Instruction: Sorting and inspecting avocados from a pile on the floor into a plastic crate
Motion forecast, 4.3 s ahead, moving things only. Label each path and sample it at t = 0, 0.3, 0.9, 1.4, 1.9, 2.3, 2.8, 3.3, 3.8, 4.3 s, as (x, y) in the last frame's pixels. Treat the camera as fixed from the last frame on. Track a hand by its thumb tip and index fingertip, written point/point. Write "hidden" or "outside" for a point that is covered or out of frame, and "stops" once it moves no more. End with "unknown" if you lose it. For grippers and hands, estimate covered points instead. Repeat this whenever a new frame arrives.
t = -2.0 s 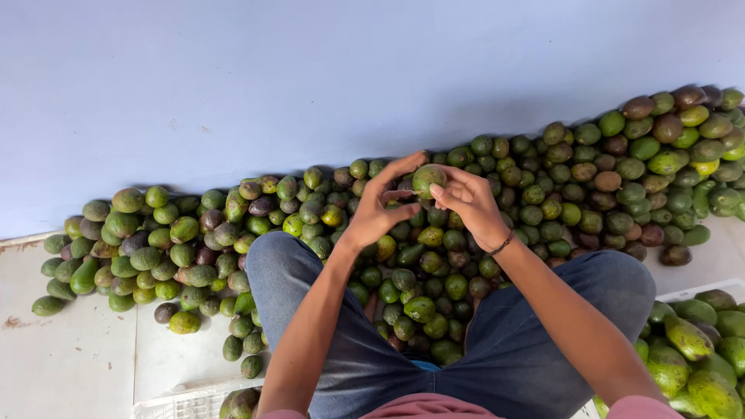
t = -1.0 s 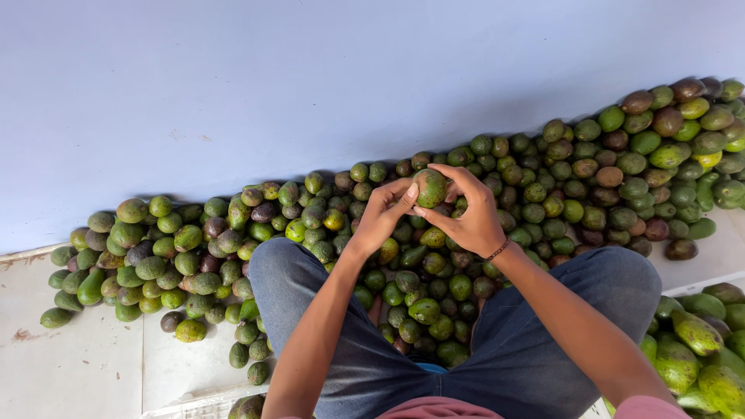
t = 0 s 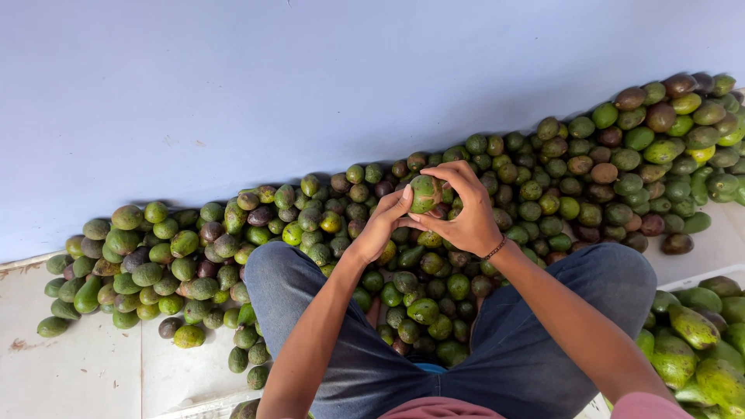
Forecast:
small green avocado with brown patches: (424, 193) (424, 194) (423, 188) (422, 191) (396, 191) (189, 371) outside outside outside outside
left hand: (413, 186)/(440, 199) (413, 188)/(429, 202) (407, 179)/(434, 192) (410, 186)/(434, 192) (397, 184)/(412, 186) (213, 350)/(203, 349) outside outside (194, 290)/(200, 287) (377, 223)/(374, 217)
right hand: (414, 213)/(422, 172) (415, 209)/(422, 174) (414, 206)/(425, 164) (414, 208)/(424, 168) (407, 217)/(416, 161) (413, 240)/(404, 191) (409, 248)/(398, 199) (412, 249)/(399, 204) (425, 244)/(420, 227) (395, 288)/(387, 274)

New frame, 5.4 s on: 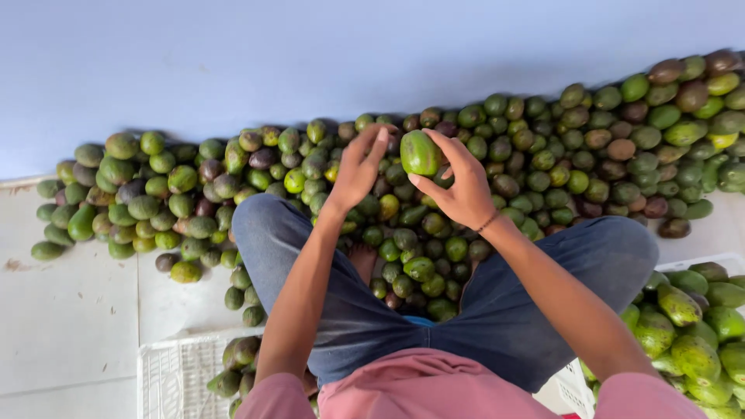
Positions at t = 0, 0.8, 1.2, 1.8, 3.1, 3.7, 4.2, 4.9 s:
large glossy bright green avocado: (420, 154) (452, 163) (450, 159) (454, 158) (457, 170) (444, 159) (439, 155) (440, 164)
left hand: (383, 129)/(395, 126) (431, 153)/(439, 156) (430, 154)/(446, 153) (436, 153)/(454, 140) (458, 193)/(461, 138) (444, 165)/(444, 143) (424, 143)/(450, 146) (424, 151)/(434, 144)
right hand: (412, 176)/(425, 131) (449, 180)/(465, 143) (460, 174)/(466, 139) (460, 171)/(461, 138) (474, 165)/(460, 179) (440, 185)/(464, 135) (446, 182)/(456, 140) (435, 178)/(446, 145)

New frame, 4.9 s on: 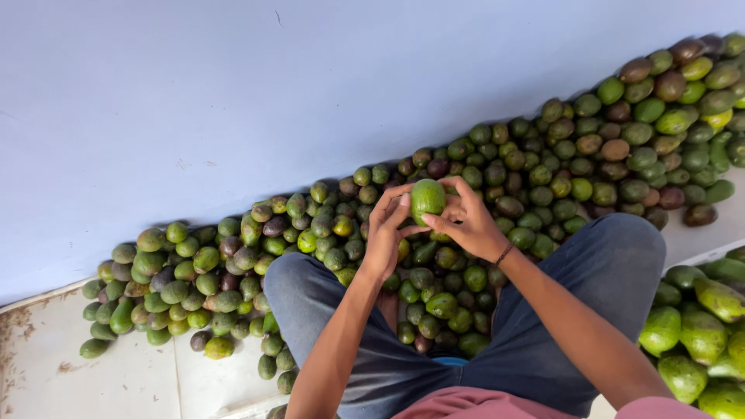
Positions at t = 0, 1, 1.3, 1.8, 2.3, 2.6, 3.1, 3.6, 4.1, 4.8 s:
large glossy bright green avocado: (427, 201) (435, 190) (432, 193) (445, 203) (429, 195) (430, 196) (433, 193) (435, 199) stops
left hand: (408, 195)/(418, 185) (417, 188)/(440, 187) (410, 192)/(420, 203) (441, 203)/(446, 178) (415, 191)/(429, 191) (420, 192)/(428, 192) (416, 195)/(429, 177) (414, 190)/(431, 176) (411, 191)/(436, 180) (411, 188)/(429, 187)
right hand: (426, 215)/(431, 183) (439, 205)/(443, 172) (434, 213)/(446, 165) (459, 193)/(449, 191) (432, 222)/(439, 173) (428, 224)/(441, 173) (442, 213)/(455, 154) (427, 227)/(436, 170) (427, 222)/(438, 168) (428, 224)/(443, 170)

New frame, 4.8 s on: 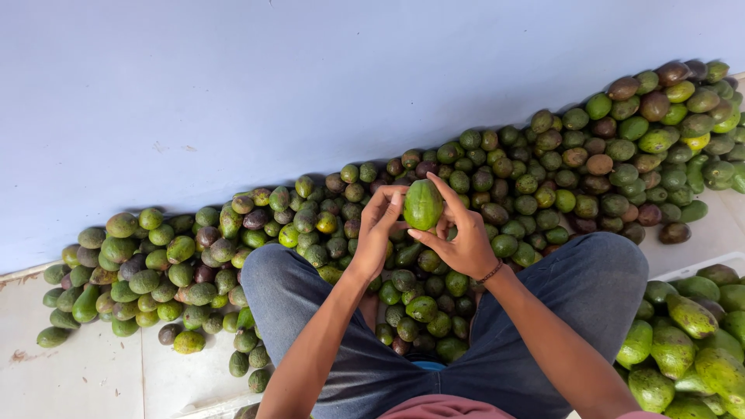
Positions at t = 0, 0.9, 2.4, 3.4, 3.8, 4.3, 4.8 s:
large glossy bright green avocado: (423, 204) (407, 207) (438, 235) outside outside outside outside
left hand: (397, 192)/(416, 192) (415, 210)/(404, 192) (448, 263)/(438, 215) (439, 269)/(443, 243) (435, 262)/(434, 239) (419, 245)/(416, 230) (421, 241)/(416, 232)
right hand: (413, 230)/(430, 176) (413, 234)/(437, 172) (438, 225)/(431, 216) (733, 340)/outside (733, 329)/outside (594, 170)/(611, 145) (489, 257)/(503, 235)

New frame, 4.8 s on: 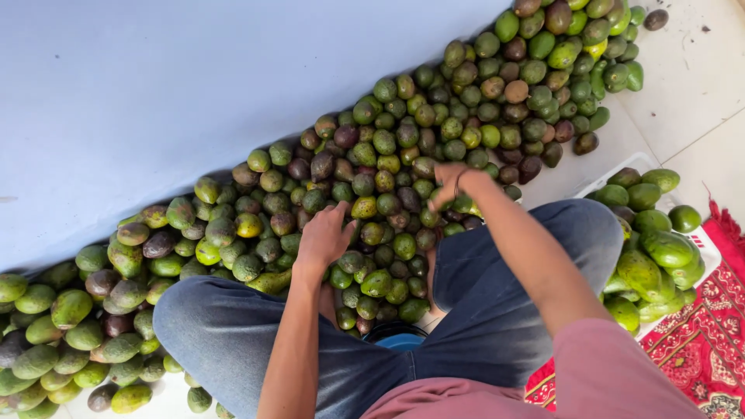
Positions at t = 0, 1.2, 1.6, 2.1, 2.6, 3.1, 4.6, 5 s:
round green avocado: hidden (337, 209) (342, 215) (342, 219) (347, 217) (354, 213) (345, 224) (349, 223)
left hand: (355, 222)/(348, 212) (316, 212)/(359, 198) (315, 213)/(366, 202) (321, 220)/(358, 211) (326, 216)/(353, 208) (322, 212)/(337, 202) (313, 220)/(352, 207) (325, 219)/(352, 213)
right hand: (428, 213)/(438, 185) (342, 232)/(335, 186) (339, 242)/(338, 186) (340, 238)/(336, 190) (341, 236)/(339, 193) (347, 230)/(346, 191) (344, 243)/(344, 194) (339, 248)/(341, 195)

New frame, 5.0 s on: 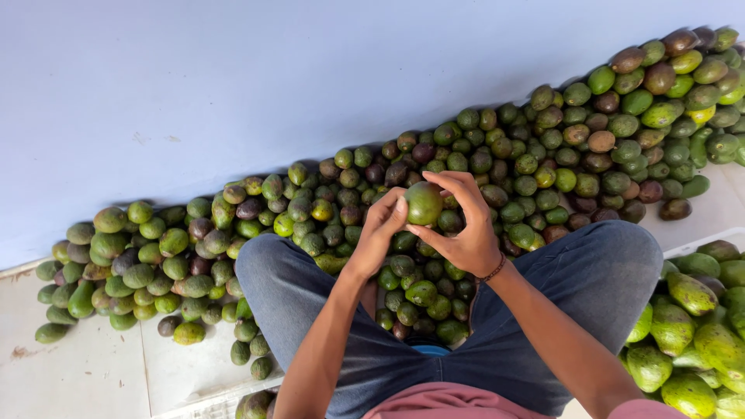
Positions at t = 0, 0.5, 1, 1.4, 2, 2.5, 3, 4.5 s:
left hand: (403, 196)/(425, 200) (406, 200)/(427, 207) (400, 195)/(432, 191) (420, 208)/(423, 177) (393, 194)/(413, 173) (403, 196)/(419, 195) (408, 199)/(417, 170) (397, 191)/(429, 197)
right hand: (410, 219)/(424, 172) (409, 221)/(422, 177) (410, 219)/(424, 174) (433, 201)/(432, 192) (418, 218)/(422, 172) (412, 228)/(424, 168) (423, 209)/(423, 194) (414, 230)/(423, 182)

